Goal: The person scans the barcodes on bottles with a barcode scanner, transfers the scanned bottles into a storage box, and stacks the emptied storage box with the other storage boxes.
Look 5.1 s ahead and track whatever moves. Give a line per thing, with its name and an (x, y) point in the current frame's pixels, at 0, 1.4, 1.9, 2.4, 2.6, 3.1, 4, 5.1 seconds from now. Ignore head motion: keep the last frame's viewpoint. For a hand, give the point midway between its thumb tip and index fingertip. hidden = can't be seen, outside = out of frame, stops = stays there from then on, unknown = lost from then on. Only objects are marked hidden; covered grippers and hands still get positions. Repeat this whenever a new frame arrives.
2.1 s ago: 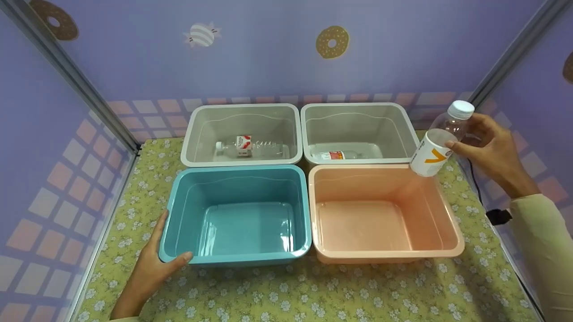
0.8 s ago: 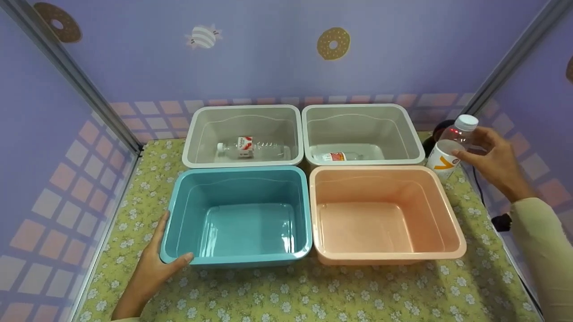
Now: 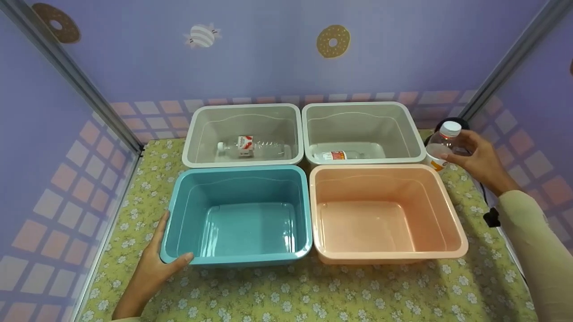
clear bottle with white label and orange Y: (440, 151) (445, 149) (450, 149) (458, 146) (461, 146) (465, 143) (464, 127) (422, 124)
right hand: (440, 141) (446, 139) (452, 137) (462, 135) (465, 135) (470, 133) (470, 116) (418, 112)

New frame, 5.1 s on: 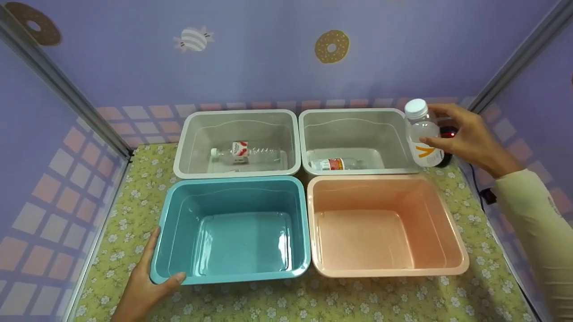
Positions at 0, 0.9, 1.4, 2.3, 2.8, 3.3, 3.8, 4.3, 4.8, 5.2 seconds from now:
clear bottle with white label and orange Y: (424, 135) (391, 137) (381, 144) (370, 150) (364, 154) (359, 158) (359, 160) (364, 162) stops
right hand: (419, 123) (381, 127) (369, 135) (359, 143) (354, 146) (349, 152) (350, 150) (368, 150) (390, 152) (399, 158)

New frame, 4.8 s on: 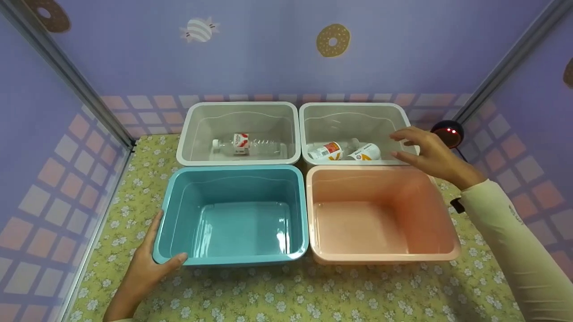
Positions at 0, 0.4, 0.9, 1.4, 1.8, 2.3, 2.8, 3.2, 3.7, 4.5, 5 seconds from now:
left hand: (169, 225) (169, 225) (170, 225) (170, 224) (170, 225) (170, 225) (170, 225) (170, 225) (170, 226) (187, 217) (217, 218)
right hand: (387, 143) (396, 148) (406, 158) (409, 169) (414, 179) (423, 191) (435, 205) (437, 210) (440, 210) (445, 213) (449, 214)

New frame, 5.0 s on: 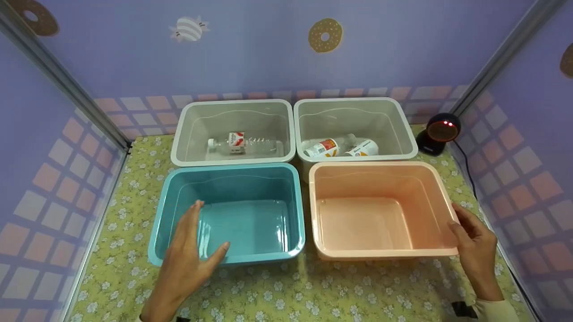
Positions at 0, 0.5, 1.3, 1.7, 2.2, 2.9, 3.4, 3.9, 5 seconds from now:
peach plastic storage box: (383, 210) (388, 210) (396, 211) (398, 211) stops
left hand: (211, 218) (248, 221) (294, 217) (310, 215) (332, 215) (356, 223) (352, 220) (346, 218) (343, 221)
right hand: (447, 208) (453, 210) (460, 211) (462, 211) (464, 211) (468, 213) (467, 213) (467, 214) (458, 228)

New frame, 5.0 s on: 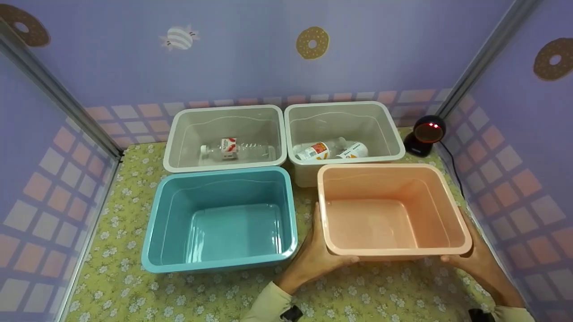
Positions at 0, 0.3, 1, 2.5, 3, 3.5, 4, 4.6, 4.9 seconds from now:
peach plastic storage box: (391, 211) (391, 212) (391, 211) (403, 208) (400, 202) (395, 193) (389, 186) (361, 185) (345, 187)
left hand: (334, 221) (334, 222) (332, 223) (330, 220) (329, 212) (318, 202) (308, 197) (281, 196) (267, 199)
right hand: (445, 225) (445, 226) (447, 225) (473, 225) (474, 219) (474, 213) (466, 204) (442, 202) (428, 203)

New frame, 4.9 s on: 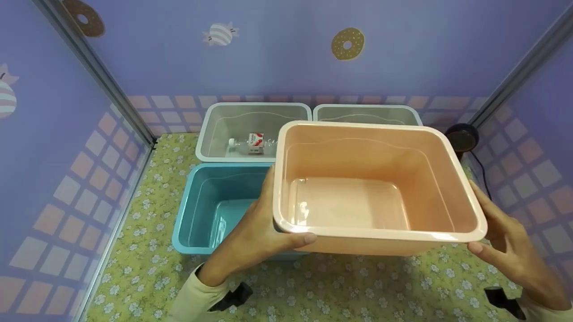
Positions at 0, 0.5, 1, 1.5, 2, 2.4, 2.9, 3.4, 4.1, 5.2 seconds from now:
peach plastic storage box: (375, 186) (358, 185) (341, 185) (323, 184) (306, 183) (293, 181) (275, 181) (255, 179) (239, 181) (237, 190)
left hand: (299, 191) (280, 190) (263, 191) (244, 193) (227, 194) (213, 193) (193, 194) (172, 192) (158, 194) (164, 203)
right hand: (460, 209) (447, 207) (430, 203) (412, 201) (392, 199) (380, 197) (362, 194) (342, 190) (323, 192) (313, 201)

